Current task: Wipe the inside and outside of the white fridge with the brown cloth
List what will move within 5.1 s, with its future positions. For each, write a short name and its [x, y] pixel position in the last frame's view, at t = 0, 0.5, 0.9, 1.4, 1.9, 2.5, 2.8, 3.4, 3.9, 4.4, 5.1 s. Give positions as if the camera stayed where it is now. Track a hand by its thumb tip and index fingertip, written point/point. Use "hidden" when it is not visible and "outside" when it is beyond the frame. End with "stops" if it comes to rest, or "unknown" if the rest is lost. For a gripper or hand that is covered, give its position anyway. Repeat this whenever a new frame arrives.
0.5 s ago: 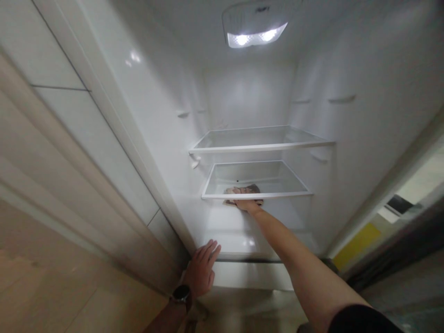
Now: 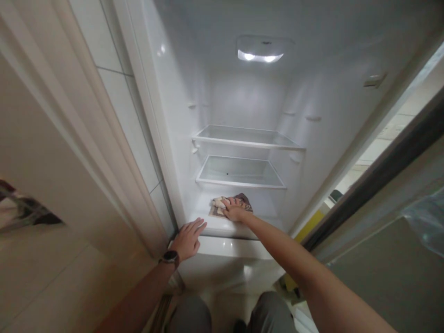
brown patterned cloth: [231, 204] [229, 200] [227, 196] [226, 195] [225, 203] [222, 212] [226, 247] outside outside outside outside
left hand: [196, 241]/[208, 224] [197, 242]/[208, 225] [197, 243]/[207, 225] [198, 242]/[208, 225] [198, 242]/[208, 225] [199, 241]/[208, 225] [206, 240]/[211, 230] outside outside outside outside
right hand: [222, 210]/[222, 201] [220, 206]/[220, 192] [217, 199]/[221, 187] [229, 206]/[227, 199] [231, 196]/[229, 196] [231, 211]/[230, 211] [253, 234]/[251, 226] outside/[279, 331] outside outside outside

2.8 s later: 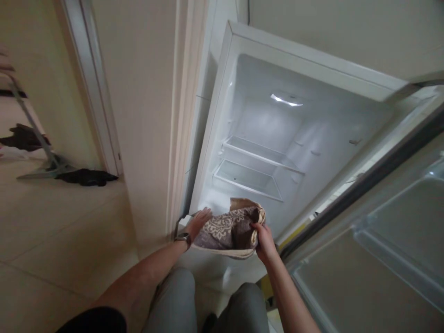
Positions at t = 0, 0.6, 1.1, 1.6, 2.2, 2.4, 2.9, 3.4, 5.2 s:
brown patterned cloth: [229, 229] [233, 321] [226, 320] [229, 322] [217, 332] [221, 327] [231, 249] [225, 210] [223, 188]
left hand: [211, 224]/[216, 218] [222, 309]/[225, 314] [226, 297]/[231, 306] [224, 285]/[237, 300] [214, 299]/[219, 303] [216, 303]/[217, 290] [215, 234]/[216, 227] [203, 246]/[217, 235] [205, 242]/[219, 235]
right hand: [252, 224]/[251, 220] [257, 307]/[255, 302] outside/[231, 302] outside/[215, 320] [238, 325]/[234, 313] [238, 324]/[243, 306] [247, 245]/[250, 238] [216, 212]/[222, 204] [213, 187]/[218, 183]

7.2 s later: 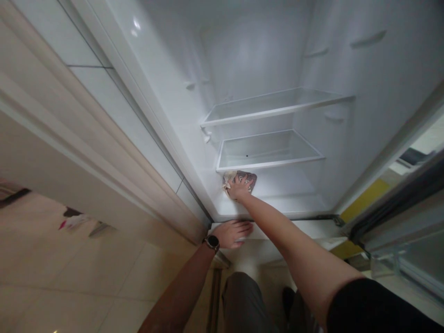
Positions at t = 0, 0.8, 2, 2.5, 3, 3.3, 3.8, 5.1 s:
brown patterned cloth: [239, 183] [239, 200] [240, 199] [239, 185] [237, 168] [236, 166] [237, 175] [239, 195]
left hand: [244, 245]/[254, 230] [243, 243]/[255, 230] [258, 199]/[254, 188] [256, 185]/[247, 175] [250, 166]/[245, 160] [248, 166]/[243, 159] [253, 174]/[244, 170] [259, 195]/[250, 184]
right hand: [226, 188]/[229, 181] [237, 201]/[233, 194] [271, 195]/[270, 193] stops

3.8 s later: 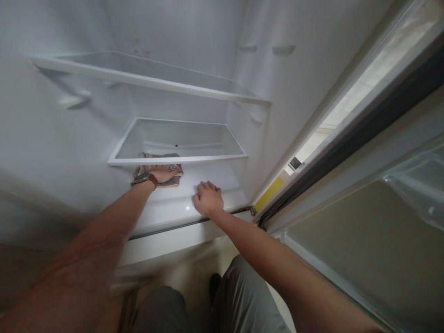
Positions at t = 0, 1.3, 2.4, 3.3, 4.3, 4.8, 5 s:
brown patterned cloth: [160, 170] [157, 198] [159, 192] hidden hidden [169, 186] [170, 192]
left hand: [181, 170]/[171, 163] [185, 196]/[175, 183] [183, 190]/[177, 177] unknown
right hand: [197, 195]/[197, 190] [199, 195]/[197, 189] [225, 189]/[223, 183] stops

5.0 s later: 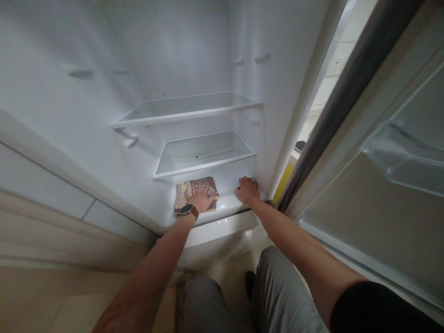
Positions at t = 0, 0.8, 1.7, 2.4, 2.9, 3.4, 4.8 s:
brown patterned cloth: [196, 195] [199, 198] [201, 187] [203, 177] [204, 166] [206, 168] [206, 191]
left hand: [216, 192]/[208, 183] [219, 196]/[212, 185] [220, 185]/[212, 176] [222, 174]/[215, 169] [220, 165]/[215, 157] [225, 170]/[221, 165] [225, 193]/[220, 183]
right hand: [240, 187]/[240, 183] [240, 187]/[239, 183] [240, 187]/[239, 183] [240, 187]/[240, 183] [240, 187]/[239, 183] [240, 187]/[239, 183] [229, 204]/[224, 198]

